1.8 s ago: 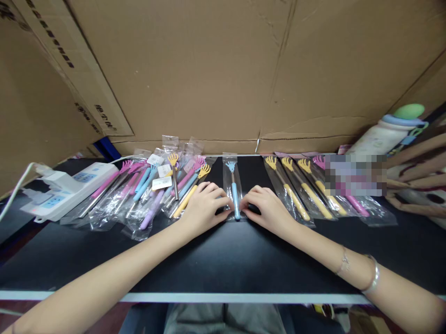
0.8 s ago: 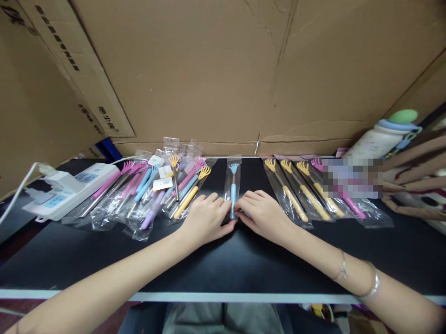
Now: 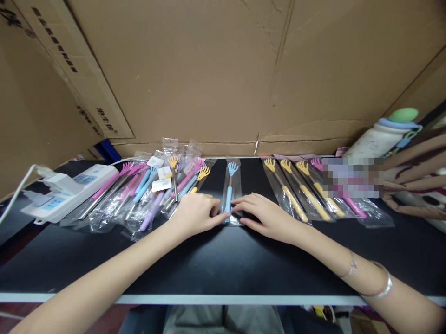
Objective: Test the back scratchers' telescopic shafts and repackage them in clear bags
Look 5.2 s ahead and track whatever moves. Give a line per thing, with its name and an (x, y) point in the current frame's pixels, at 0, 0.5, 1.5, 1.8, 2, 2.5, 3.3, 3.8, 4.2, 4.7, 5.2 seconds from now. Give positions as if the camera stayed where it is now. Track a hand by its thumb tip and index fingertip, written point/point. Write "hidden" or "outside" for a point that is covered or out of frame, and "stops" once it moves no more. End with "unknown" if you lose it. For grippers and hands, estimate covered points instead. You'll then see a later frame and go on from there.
left hand: (228, 214)/(213, 216) (233, 220)/(229, 204) (235, 225)/(232, 190) (235, 226)/(232, 193) (235, 226)/(233, 193) (235, 223)/(233, 193) (234, 223)/(234, 193) (233, 222)/(234, 193) (233, 222)/(234, 193) (233, 222)/(234, 193) (242, 232)/(241, 211)
right hand: (242, 219)/(232, 215) (246, 225)/(241, 218) (243, 226)/(237, 193) (243, 227)/(237, 196) (245, 225)/(240, 194) (247, 223)/(241, 195) unknown

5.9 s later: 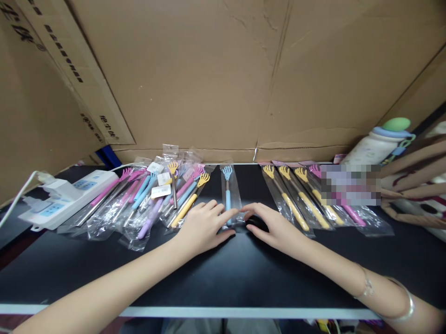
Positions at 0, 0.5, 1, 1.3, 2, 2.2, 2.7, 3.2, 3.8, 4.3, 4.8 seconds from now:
blue back scratcher in clear bag: (229, 197) (227, 194) (232, 193) (235, 198) (230, 202) (229, 202) (229, 203) (231, 204) (234, 207) stops
left hand: (233, 228)/(235, 211) (220, 213)/(225, 208) (222, 205)/(224, 198) (225, 217)/(228, 201) (231, 221)/(234, 214) (230, 221)/(230, 211) (230, 221)/(236, 214) (229, 222)/(238, 216) (232, 223)/(240, 217) (232, 224)/(241, 217) (228, 225)/(242, 217)
right hand: (251, 225)/(242, 214) (250, 224)/(239, 216) (248, 218)/(241, 203) (247, 218)/(240, 202) (242, 232)/(234, 226) (243, 231)/(234, 226) (245, 233)/(237, 234) (250, 234)/(241, 239) (315, 155)/(312, 152) (333, 160)/(331, 163) (338, 162)/(334, 166)

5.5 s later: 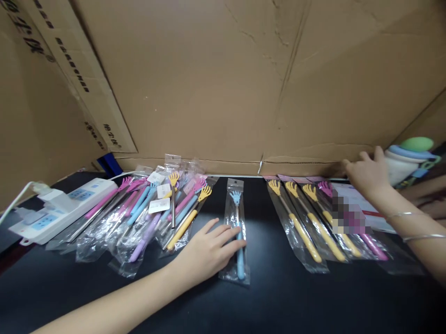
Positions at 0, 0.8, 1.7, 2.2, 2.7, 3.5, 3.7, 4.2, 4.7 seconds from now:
blue back scratcher in clear bag: (238, 229) (245, 249) (247, 251) (248, 249) stops
small pink and white label card: hidden (277, 206) (256, 224) (258, 218) (255, 209) (239, 182) stops
left hand: (229, 248)/(244, 243) (239, 266)/(255, 265) (228, 198)/(232, 192) (235, 196)/(236, 192) (230, 183)/(233, 187) (229, 183)/(234, 184) (228, 183)/(233, 185) (235, 183)/(235, 184) (229, 185)/(233, 183)
right hand: (348, 170)/(347, 171) (290, 203)/(286, 205) (266, 224)/(262, 222) (265, 217)/(259, 214) (265, 209)/(255, 206) (241, 180)/(239, 178) (239, 185)/(242, 188) (239, 186)/(239, 187) (240, 181)/(237, 177)

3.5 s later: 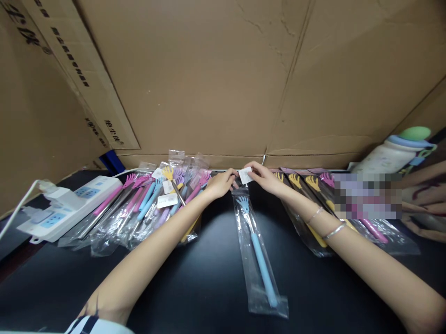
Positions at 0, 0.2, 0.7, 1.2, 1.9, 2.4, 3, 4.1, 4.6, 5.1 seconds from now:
small pink and white label card: (245, 175) (245, 180) (245, 179) (244, 177) (245, 177) (244, 181) (243, 183) (242, 186) stops
right hand: (247, 173)/(245, 171) (246, 178)/(249, 181) (246, 179)/(245, 181) (246, 174)/(243, 170) (248, 174)/(243, 169) (245, 178)/(240, 175) (244, 179)/(243, 178) (243, 181)/(244, 182) (242, 183)/(239, 184) (244, 184)/(237, 183)

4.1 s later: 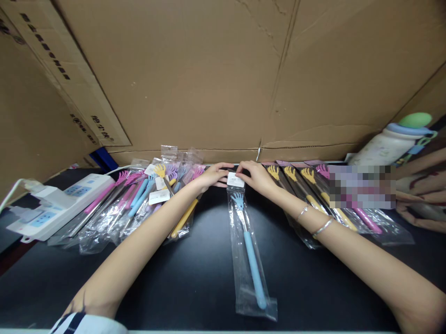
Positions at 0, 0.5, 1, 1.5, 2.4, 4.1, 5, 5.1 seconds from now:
blue back scratcher in clear bag: (247, 237) (245, 236) (244, 233) (240, 229) (240, 234) (243, 245) (234, 265) (233, 272)
small pink and white label card: (236, 180) (235, 182) (234, 182) (232, 180) (232, 183) hidden (239, 202) (242, 207)
left hand: (231, 173)/(234, 167) (229, 174)/(233, 167) (229, 171)/(231, 166) (226, 169)/(226, 162) (227, 181)/(232, 175) (267, 200)/(271, 202) outside/(234, 329) outside
right hand: (237, 174)/(238, 175) (235, 176)/(232, 177) (237, 178)/(231, 177) (239, 177)/(236, 167) (237, 183)/(237, 179) (237, 180)/(238, 183) outside outside

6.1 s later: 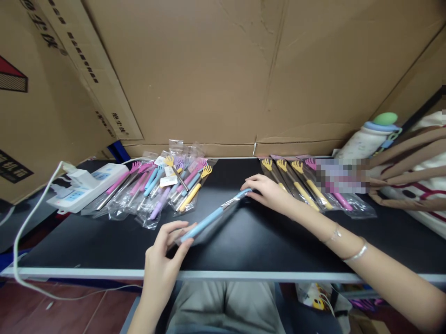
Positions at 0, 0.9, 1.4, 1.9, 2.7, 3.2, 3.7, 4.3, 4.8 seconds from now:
blue back scratcher in clear bag: (216, 214) (230, 211) (230, 208) (235, 196) stops
small pink and white label card: (248, 190) (238, 176) (233, 169) (229, 164) (231, 162) stops
left hand: (190, 236)/(184, 228) (211, 245)/(220, 232) (222, 233)/(226, 234) (233, 222)/(237, 222) (231, 225)/(230, 217) (231, 224)/(230, 218) stops
right hand: (247, 193)/(242, 192) (238, 181)/(235, 183) (239, 173)/(234, 171) (249, 198)/(247, 198) (246, 228)/(245, 218) (245, 226)/(241, 219) (246, 228)/(245, 222) (245, 223)/(247, 227) (246, 225)/(246, 229)

